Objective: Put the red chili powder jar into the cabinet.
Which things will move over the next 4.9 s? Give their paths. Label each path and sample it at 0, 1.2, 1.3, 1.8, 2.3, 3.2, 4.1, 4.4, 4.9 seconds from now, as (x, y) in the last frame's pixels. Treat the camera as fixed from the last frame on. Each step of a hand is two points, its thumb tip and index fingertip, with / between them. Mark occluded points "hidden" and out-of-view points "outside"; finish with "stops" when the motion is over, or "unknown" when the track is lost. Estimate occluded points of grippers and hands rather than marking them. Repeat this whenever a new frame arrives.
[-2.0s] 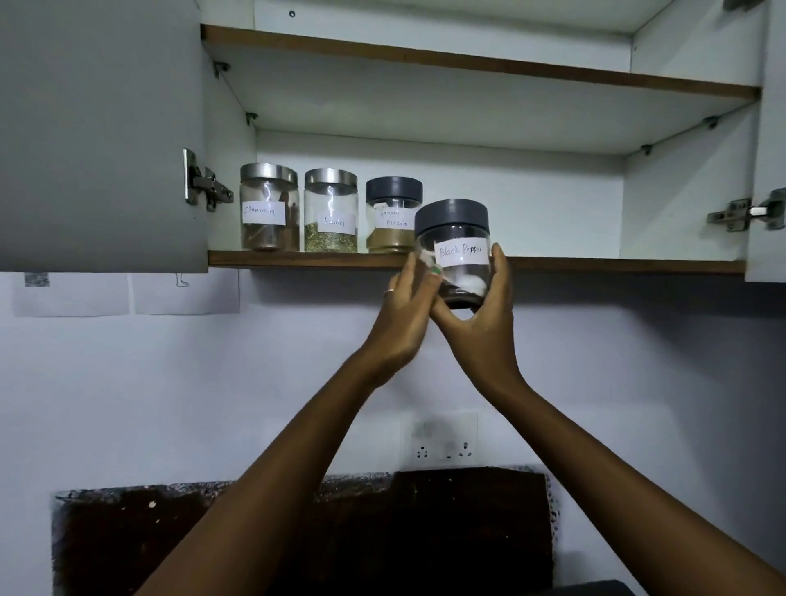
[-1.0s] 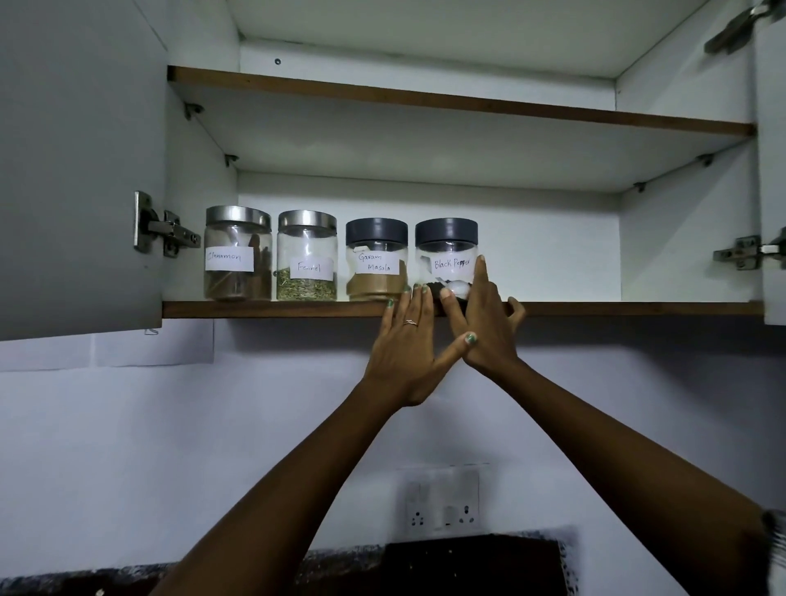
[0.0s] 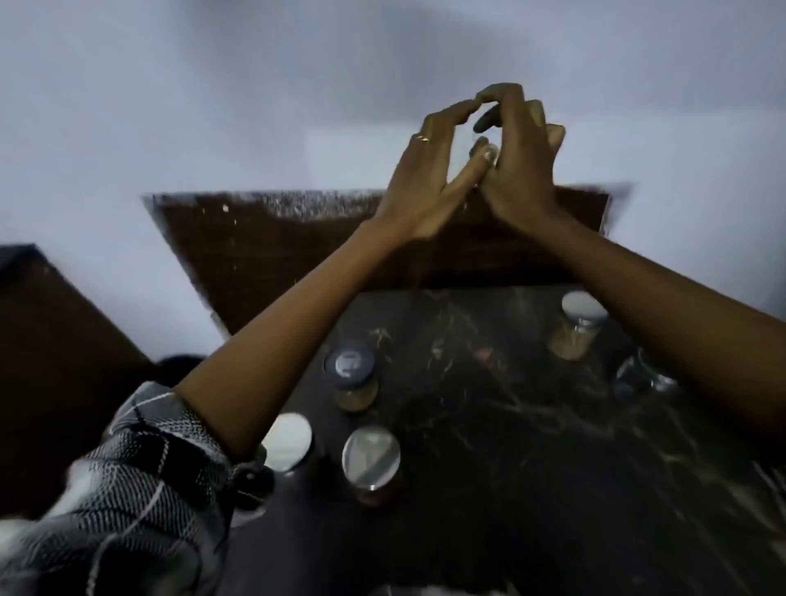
red chili powder jar: (372, 467) (399, 438) (409, 406) (469, 177) outside outside outside outside outside
left hand: (486, 147)/(471, 109) (403, 441)/(413, 401) (415, 403)/(423, 370) (513, 155)/(486, 159) outside outside outside outside outside
right hand: (490, 149)/(477, 99) (399, 468)/(396, 400) (399, 440)/(400, 380) (437, 249)/(479, 171) (488, 110)/outside outside outside outside outside

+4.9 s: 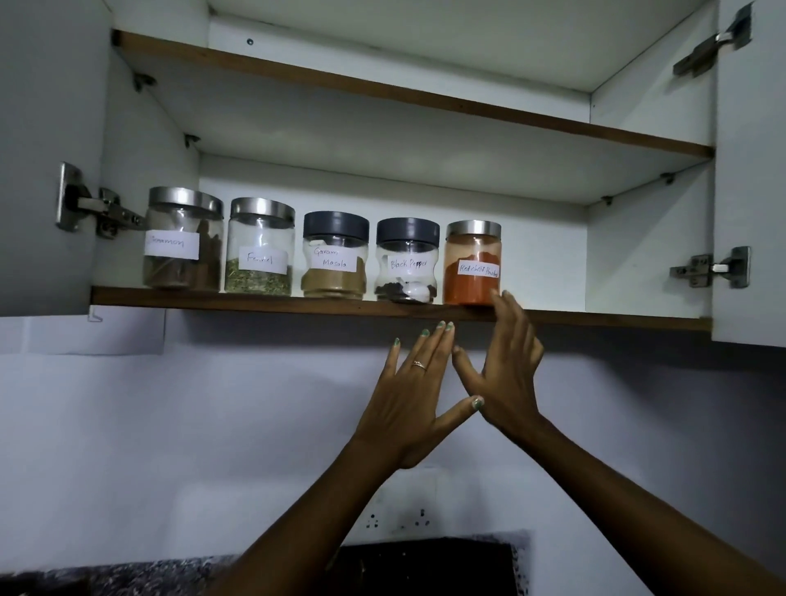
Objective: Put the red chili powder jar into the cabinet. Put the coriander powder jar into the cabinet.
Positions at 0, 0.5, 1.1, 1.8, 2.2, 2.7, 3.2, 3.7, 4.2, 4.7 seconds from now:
coriander powder jar with dark lid: outside outside outside outside outside outside (298, 531) (308, 482) (370, 454) (513, 402)
left hand: (485, 395)/(455, 323) (358, 545)/(348, 464) outside outside outside (309, 536)/(289, 457) (360, 438)/(350, 413) (338, 394)/(356, 396) (393, 440)/(394, 404) (512, 436)/(456, 352)
right hand: (449, 344)/(492, 291) (351, 506)/(347, 463) outside outside outside (330, 593)/(276, 587) (342, 484)/(391, 470) (372, 475)/(380, 426) (393, 461)/(432, 405) (442, 445)/(559, 345)

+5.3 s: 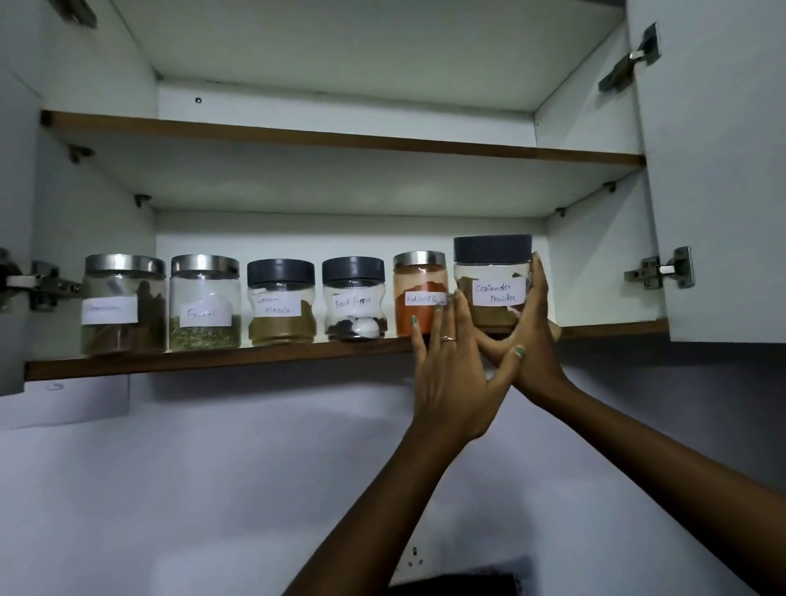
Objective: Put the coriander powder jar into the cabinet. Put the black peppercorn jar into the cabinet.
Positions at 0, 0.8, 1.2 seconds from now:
left hand: (518, 342)/(459, 283) (524, 363)/(471, 319) (525, 431)/(501, 394)
right hand: (455, 326)/(528, 251) (469, 329)/(518, 282) (545, 364)/(547, 344)

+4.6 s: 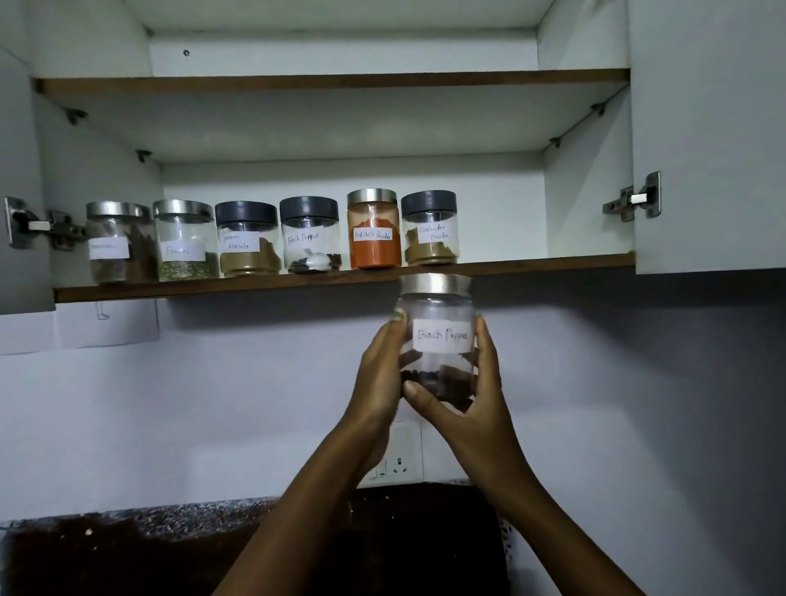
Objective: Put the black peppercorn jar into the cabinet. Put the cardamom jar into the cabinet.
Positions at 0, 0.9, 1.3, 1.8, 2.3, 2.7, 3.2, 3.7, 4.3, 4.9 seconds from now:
black peppercorn jar with steel lid: (437, 340) (493, 220) (484, 222) stops
steel-lidded jar of brown whole spice: outside outside outside outside outside outside outside (439, 538) (430, 420) (448, 397)
left hand: (401, 314)/(426, 310) (497, 274)/(467, 238) (488, 288)/(462, 245) (476, 320)/(456, 270) outside/(433, 543) outside outside (455, 520)/(424, 476) (404, 351)/(427, 362) (420, 334)/(442, 340)
right hand: (404, 388)/(470, 312) (468, 248)/(526, 206) (467, 248)/(523, 216) (481, 281)/(521, 241) outside/(476, 550) outside outside (460, 531)/(458, 510) (451, 413)/(428, 396) (425, 423)/(470, 344)

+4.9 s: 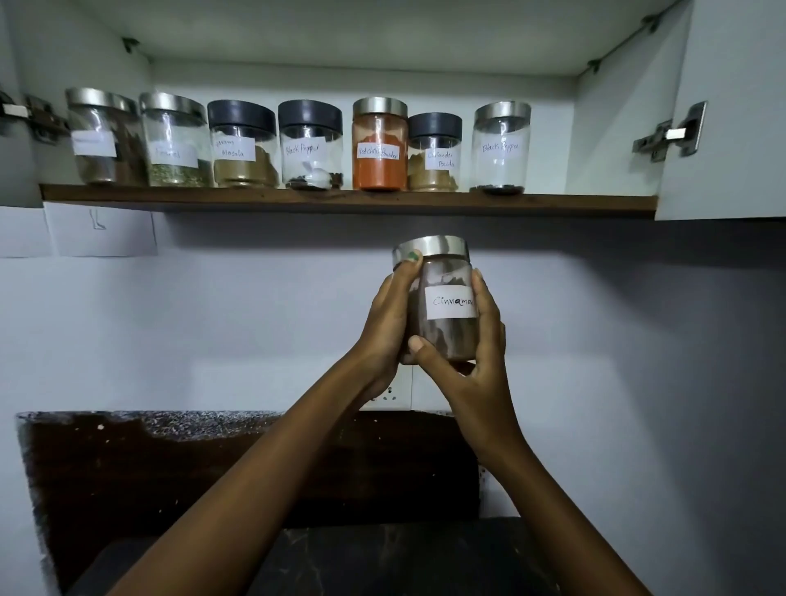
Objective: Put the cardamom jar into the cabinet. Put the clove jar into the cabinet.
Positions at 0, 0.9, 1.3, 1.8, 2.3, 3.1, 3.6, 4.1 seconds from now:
steel-lidded jar of brown whole spice: (438, 300) (552, 228) (590, 134) (552, 149) (550, 141) hidden hidden hidden
left hand: (419, 257)/(442, 269) (544, 259)/(510, 214) (588, 198)/(559, 148) (576, 201)/(544, 160) (560, 216)/(538, 158) (177, 496)/(181, 440) outside outside
right hand: (415, 344)/(470, 271) (499, 259)/(594, 209) (546, 166)/(633, 115) (527, 170)/(593, 135) (521, 182)/(566, 143) (187, 501)/(184, 449) outside outside

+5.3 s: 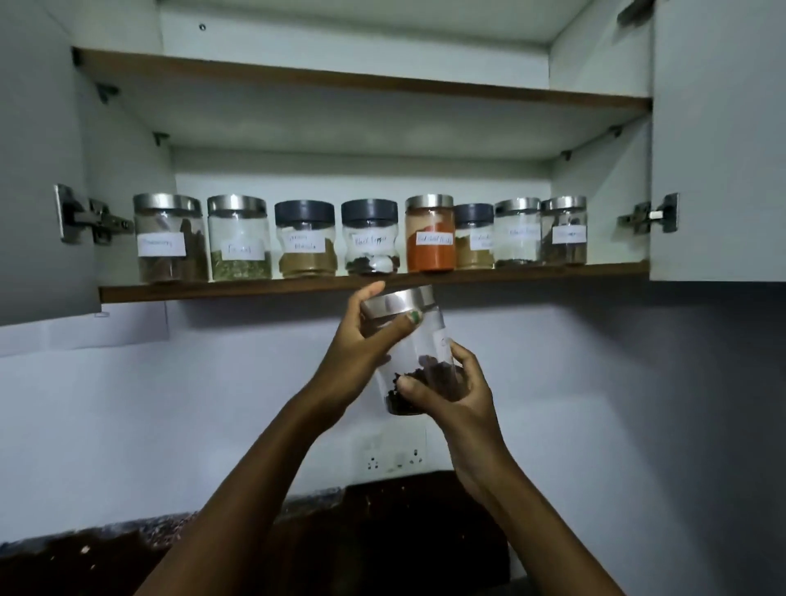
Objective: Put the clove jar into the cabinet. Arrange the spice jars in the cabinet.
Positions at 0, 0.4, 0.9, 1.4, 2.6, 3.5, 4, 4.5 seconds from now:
clove jar with steel lid: (413, 350) (439, 337) (490, 339) (625, 305) (617, 229) (609, 216) hidden hidden
left hand: (414, 317)/(389, 279) (433, 315)/(402, 270) (477, 314)/(445, 277) (579, 304)/(558, 283) (599, 310)/(577, 269) (433, 338)/(435, 333) (219, 301)/(222, 298) (130, 188)/(154, 171)
right hand: (395, 384)/(427, 339) (428, 381)/(466, 314) (473, 383)/(511, 314) (591, 344)/(639, 288) (601, 253)/(635, 236) (441, 350)/(436, 345) (247, 314)/(248, 315) (226, 222)/(216, 200)

